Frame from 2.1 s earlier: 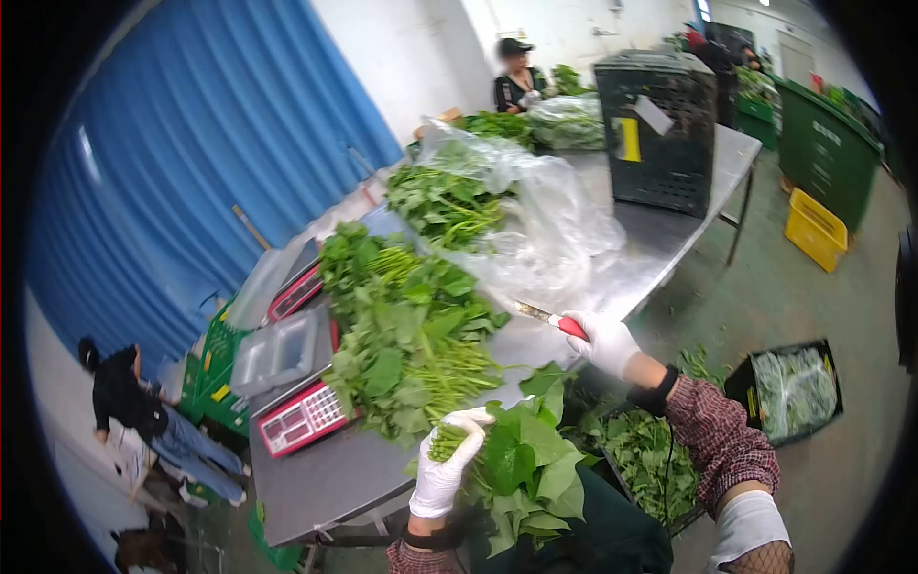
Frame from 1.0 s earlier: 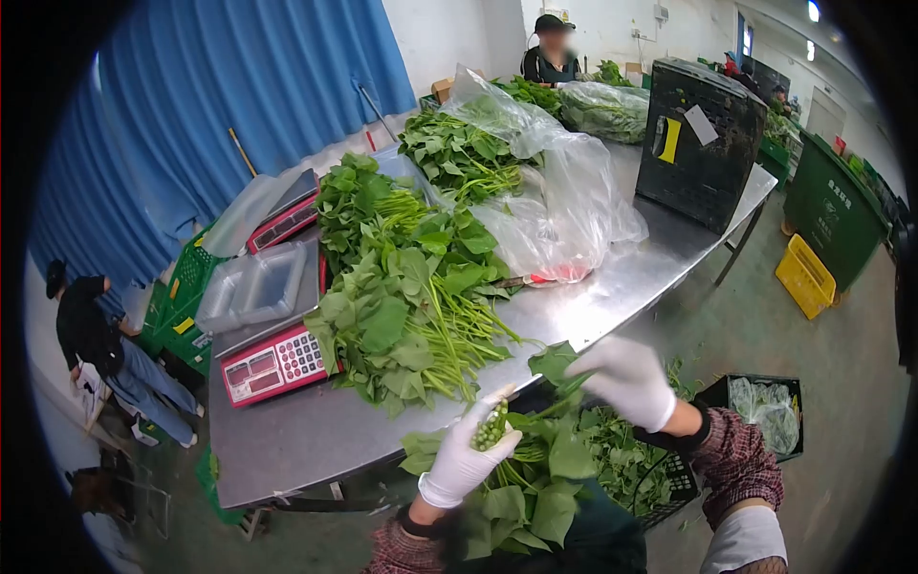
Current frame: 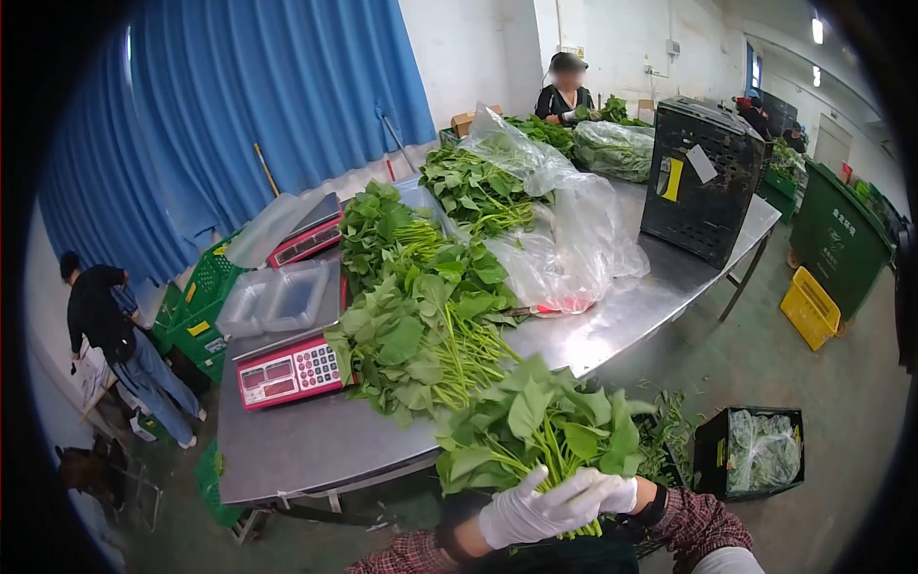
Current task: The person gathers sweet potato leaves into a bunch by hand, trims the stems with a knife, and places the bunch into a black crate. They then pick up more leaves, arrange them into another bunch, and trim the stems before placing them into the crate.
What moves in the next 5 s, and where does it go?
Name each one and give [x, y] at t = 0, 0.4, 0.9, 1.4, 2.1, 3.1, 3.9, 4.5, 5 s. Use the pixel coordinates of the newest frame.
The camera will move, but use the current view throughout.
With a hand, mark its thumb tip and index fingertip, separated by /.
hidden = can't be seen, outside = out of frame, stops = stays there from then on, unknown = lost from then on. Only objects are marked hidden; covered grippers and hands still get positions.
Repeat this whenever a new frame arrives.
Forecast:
large bunch of sweet potato leaves: [542, 438] [568, 399] [586, 358] [543, 407] [498, 391] [490, 390] [494, 380] [506, 383] [592, 366]
left hand: [587, 513]/[596, 499] [548, 494]/[580, 479] [558, 468]/[516, 413] [547, 461]/[559, 438] [536, 465]/[543, 453] [513, 440]/[526, 438] [540, 442]/[539, 432] [546, 447]/[545, 444] [535, 426]/[538, 396]
right hand: [564, 497]/[538, 501] [567, 453]/[548, 446] [577, 413]/[558, 402] [566, 469]/[553, 456] [581, 409]/[570, 403] [598, 397]/[582, 379] [565, 407]/[552, 388] [578, 412]/[582, 405] [637, 486]/[642, 453]

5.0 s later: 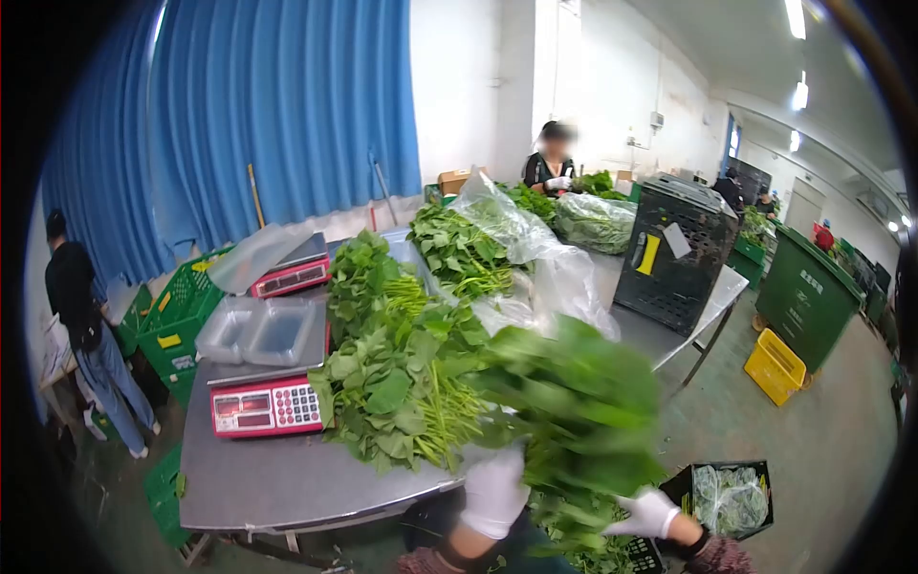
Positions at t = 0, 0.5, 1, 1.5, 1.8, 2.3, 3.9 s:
large bunch of sweet potato leaves: [571, 423] [594, 442] [592, 435] [569, 430] [547, 438] [541, 437] [587, 461]
left hand: [519, 476]/[523, 449] [558, 479]/[565, 451] [580, 512]/[575, 466] [561, 491]/[559, 486] [557, 494]/[561, 488] [557, 487]/[559, 491] [564, 487]/[566, 468]
right hand: [612, 530]/[615, 501] [589, 465]/[556, 450] [586, 458]/[570, 454] [564, 461]/[538, 464] [546, 473]/[533, 478] [590, 493]/[594, 470] [569, 517]/[570, 482]

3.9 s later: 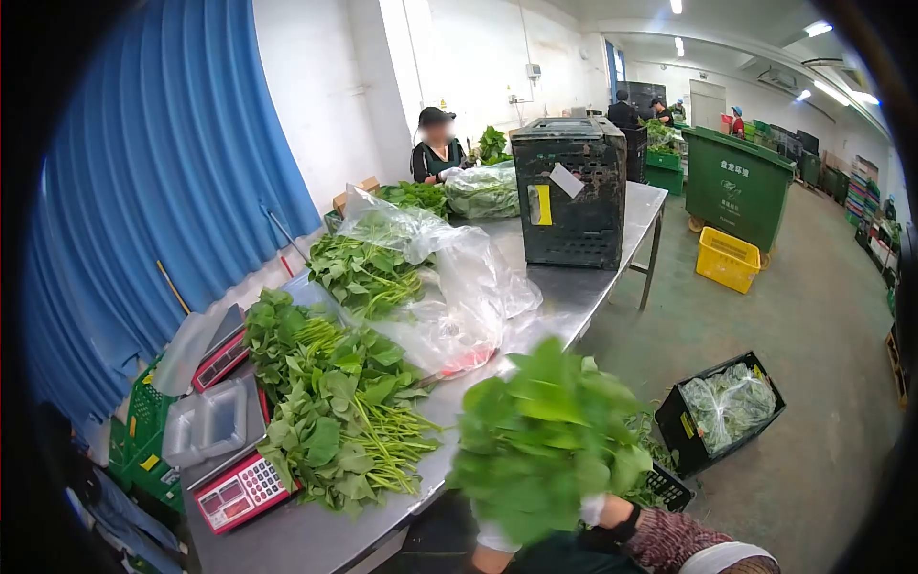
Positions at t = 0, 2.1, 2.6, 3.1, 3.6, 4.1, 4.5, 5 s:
large bunch of sweet potato leaves: [545, 438] hidden hidden [280, 325] stops

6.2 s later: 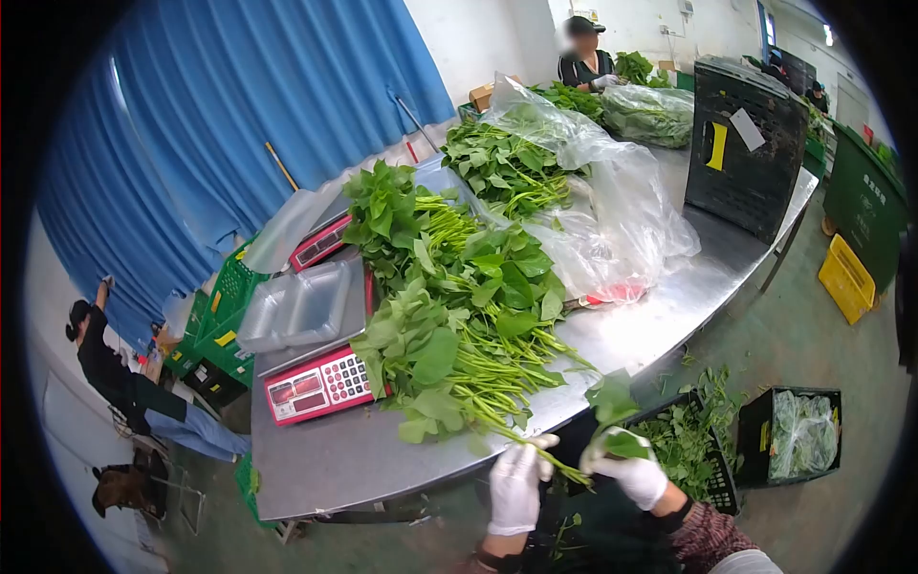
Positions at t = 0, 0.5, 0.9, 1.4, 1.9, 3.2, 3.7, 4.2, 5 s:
small bunch of sweet potato leaves: [470, 416] [476, 397] [479, 387] [445, 382] [475, 395] [414, 471] [400, 458] [431, 439] [399, 445]
left hand: [528, 447]/[542, 443] [536, 450]/[543, 448] [527, 466]/[525, 466] [481, 456]/[490, 457] [517, 486]/[524, 481] [461, 465]/[489, 453] [440, 453]/[473, 443] [513, 440]/[518, 431] [478, 455]/[486, 443]
right hand: [590, 464]/[595, 460] [634, 460]/[637, 432] [541, 469]/[544, 465] [557, 497]/[550, 483] [506, 447]/[504, 446] [529, 495]/[524, 486] [531, 362]/[535, 364] [536, 456]/[541, 453] [502, 463]/[505, 458]

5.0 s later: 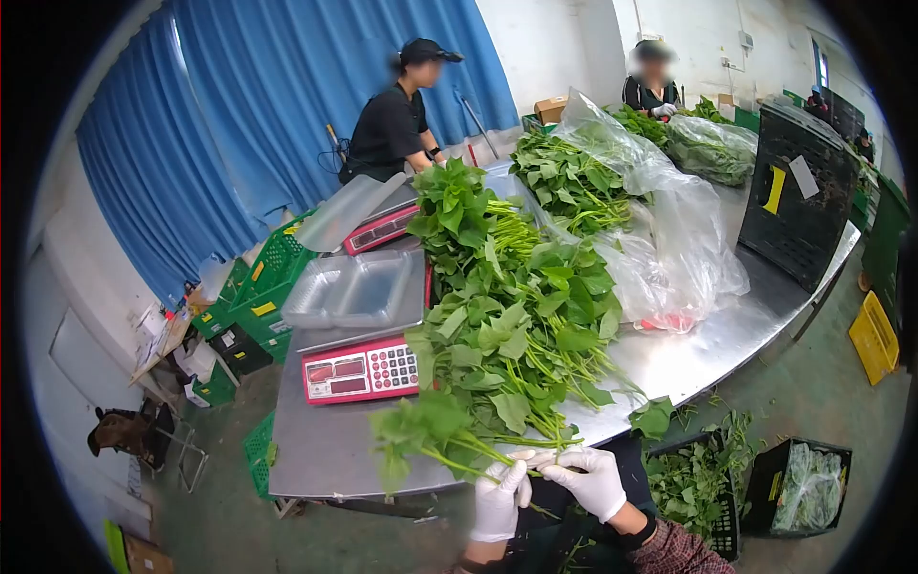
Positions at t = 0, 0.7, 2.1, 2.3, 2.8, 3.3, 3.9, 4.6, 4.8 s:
small bunch of sweet potato leaves: [445, 442] [478, 441] [432, 472] [454, 460] [412, 446] [474, 445] [492, 436] [417, 471] [436, 470]
left hand: [523, 462]/[531, 451] [545, 486]/[549, 484] [513, 492]/[508, 486] [529, 497]/[524, 491] [485, 466]/[487, 466] [542, 492]/[537, 488] [556, 486]/[556, 474] [463, 491]/[477, 502] [482, 474]/[489, 470]
right hand: [545, 472]/[548, 468] [529, 476]/[531, 450] [531, 494]/[537, 465] [531, 490]/[528, 482] [760, 456]/[765, 421] [544, 487]/[552, 479] [561, 490]/[570, 479] [565, 458]/[575, 435] [574, 469]/[570, 457]

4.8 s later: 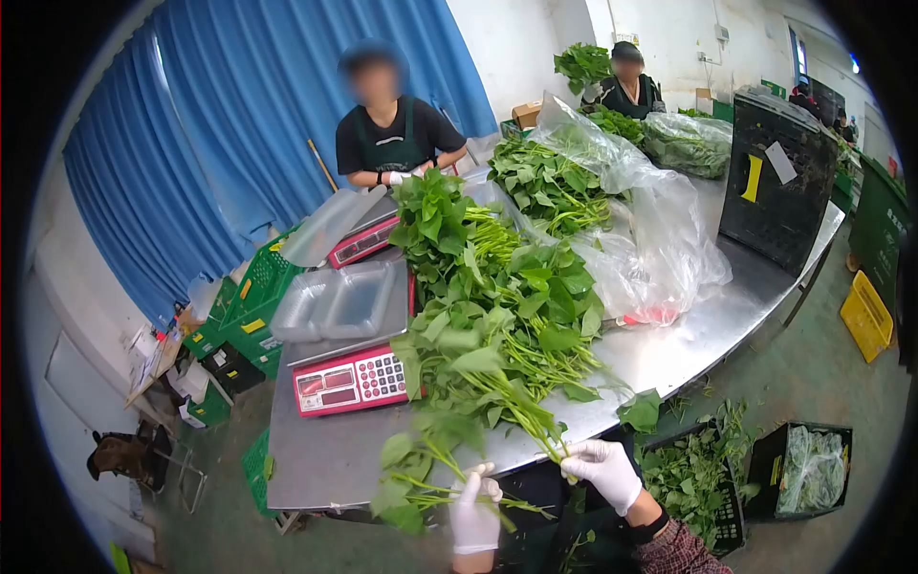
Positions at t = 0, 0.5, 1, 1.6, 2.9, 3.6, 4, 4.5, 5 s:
small bunch of sweet potato leaves: [427, 474] [467, 449] [459, 461] [462, 450] [404, 444] stops
left hand: [473, 475]/[480, 470] [543, 476]/[538, 460] [539, 470]/[540, 461] [536, 467]/[538, 453] [462, 454]/[480, 444] [452, 439]/[481, 430] stops
right hand: [564, 465]/[559, 454] [547, 493]/[547, 488] [573, 482]/[569, 484] [562, 543]/[551, 501] [545, 411]/[547, 394] [548, 446]/[552, 432] [569, 533]/[577, 528] outside [674, 462]/[672, 450]

